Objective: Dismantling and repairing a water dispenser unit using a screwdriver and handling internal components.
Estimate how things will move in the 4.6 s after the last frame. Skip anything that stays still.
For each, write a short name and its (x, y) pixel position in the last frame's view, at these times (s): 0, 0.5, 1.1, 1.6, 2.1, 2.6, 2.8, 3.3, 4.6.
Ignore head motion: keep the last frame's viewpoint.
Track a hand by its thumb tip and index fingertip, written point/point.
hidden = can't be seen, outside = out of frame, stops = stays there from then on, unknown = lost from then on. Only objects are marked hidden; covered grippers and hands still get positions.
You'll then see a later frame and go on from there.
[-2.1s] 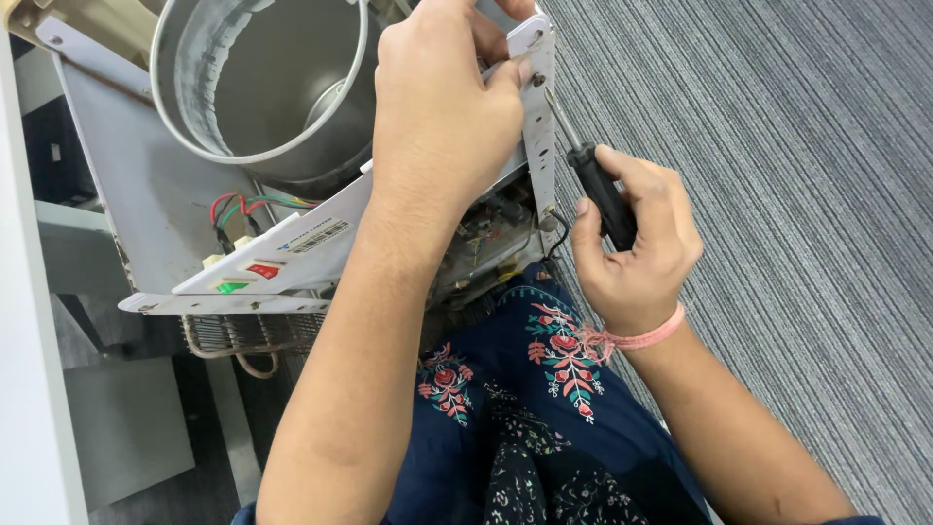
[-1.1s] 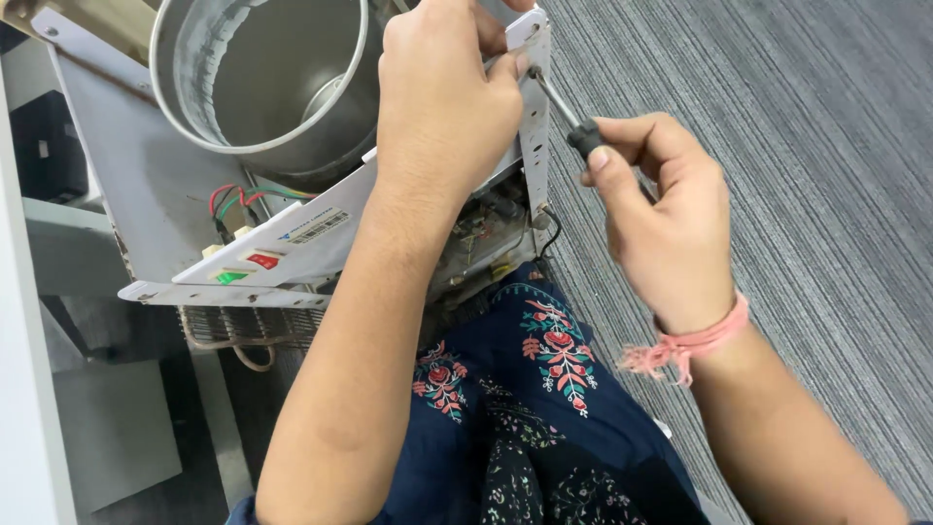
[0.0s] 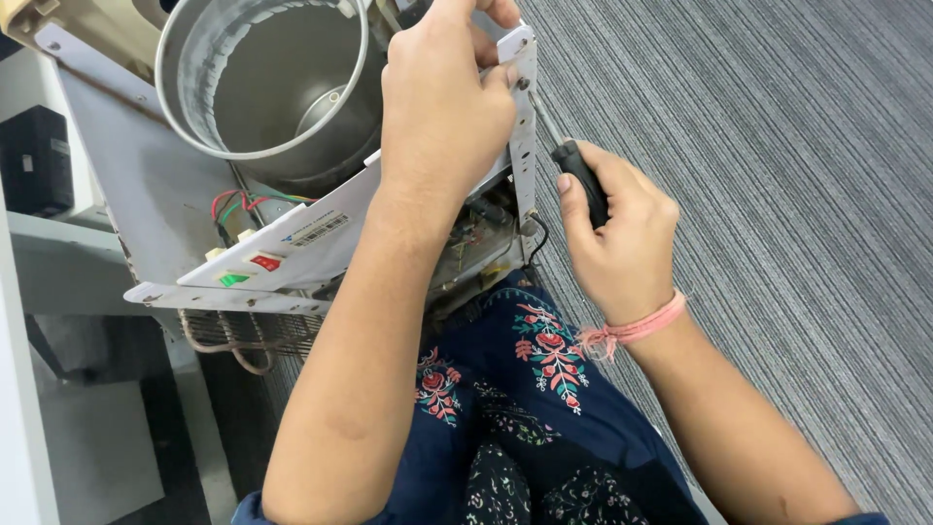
black-handled screwdriver: (571, 162) (575, 161) (567, 151) (574, 213) (591, 158) (588, 151) (586, 142) (564, 142) (551, 151)
left hand: (506, 65)/(500, 19) (506, 62)/(500, 26) (508, 65)/(488, 67) (506, 66)/(492, 43) (521, 67)/(502, 66) (519, 67)/(500, 66) (517, 62)/(498, 59) (505, 64)/(492, 45) (498, 68)/(485, 25)
right hand: (567, 176)/(576, 147) (568, 174)/(577, 142) (567, 159)/(580, 122) (551, 228)/(551, 194) (591, 181)/(603, 130) (587, 167)/(592, 113) (592, 156)/(584, 128) (544, 150)/(560, 132) (540, 159)/(563, 123)

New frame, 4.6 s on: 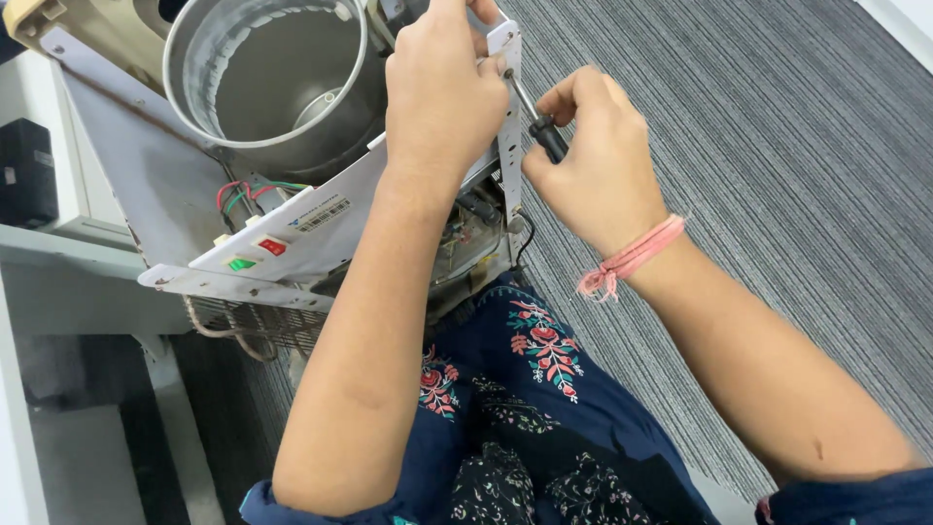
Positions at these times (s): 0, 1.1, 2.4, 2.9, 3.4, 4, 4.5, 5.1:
black-handled screwdriver: (545, 134) (562, 137) (566, 164) (560, 112) (552, 140) (544, 134) (526, 138) (541, 145)
left hand: (492, 59)/(480, 17) (497, 55)/(487, 23) (498, 55)/outside (495, 57)/outside (495, 57)/outside (505, 38)/outside (520, 10)/outside (521, 4)/outside
right hand: (536, 143)/(556, 107) (549, 112)/(565, 108) (533, 114)/(537, 116) (542, 118)/(553, 109) (537, 98)/(530, 122) (533, 142)/(546, 126) (510, 136)/(529, 143) (537, 99)/(520, 146)

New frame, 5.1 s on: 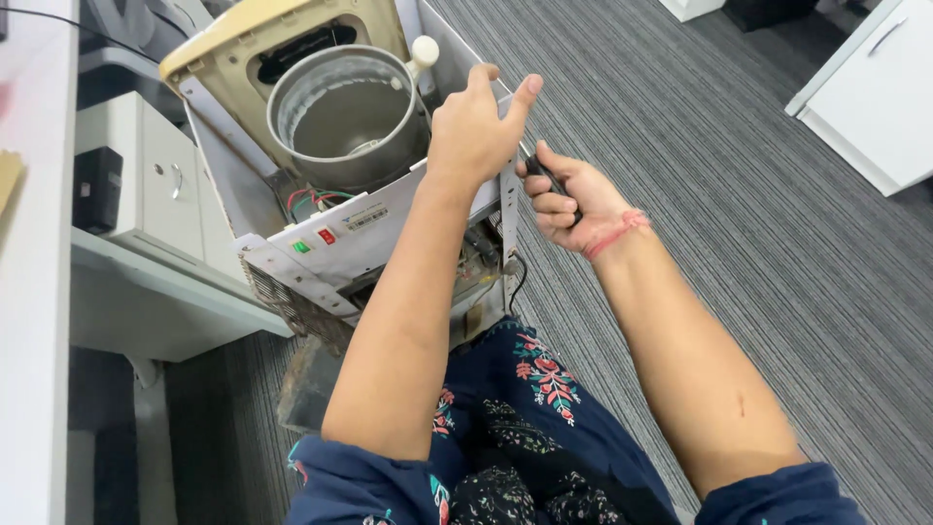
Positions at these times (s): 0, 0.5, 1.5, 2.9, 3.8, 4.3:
black-handled screwdriver: (542, 174) (540, 174) (518, 260) (467, 394) (475, 405) (468, 365)
white water dispenser: (367, 207) (374, 210) (414, 206) (414, 206) (420, 225) (412, 245)
left hand: (536, 79)/(489, 67) (539, 88)/(495, 80) (483, 333)/(461, 310) (459, 411)/(464, 395) (470, 386)/(484, 395) (466, 350)/(479, 357)
right hand: (542, 142)/(527, 172) (526, 173)/(543, 170) (512, 256)/(520, 235) (468, 408)/(463, 381) (456, 187)/(453, 162) (461, 197)/(448, 189)

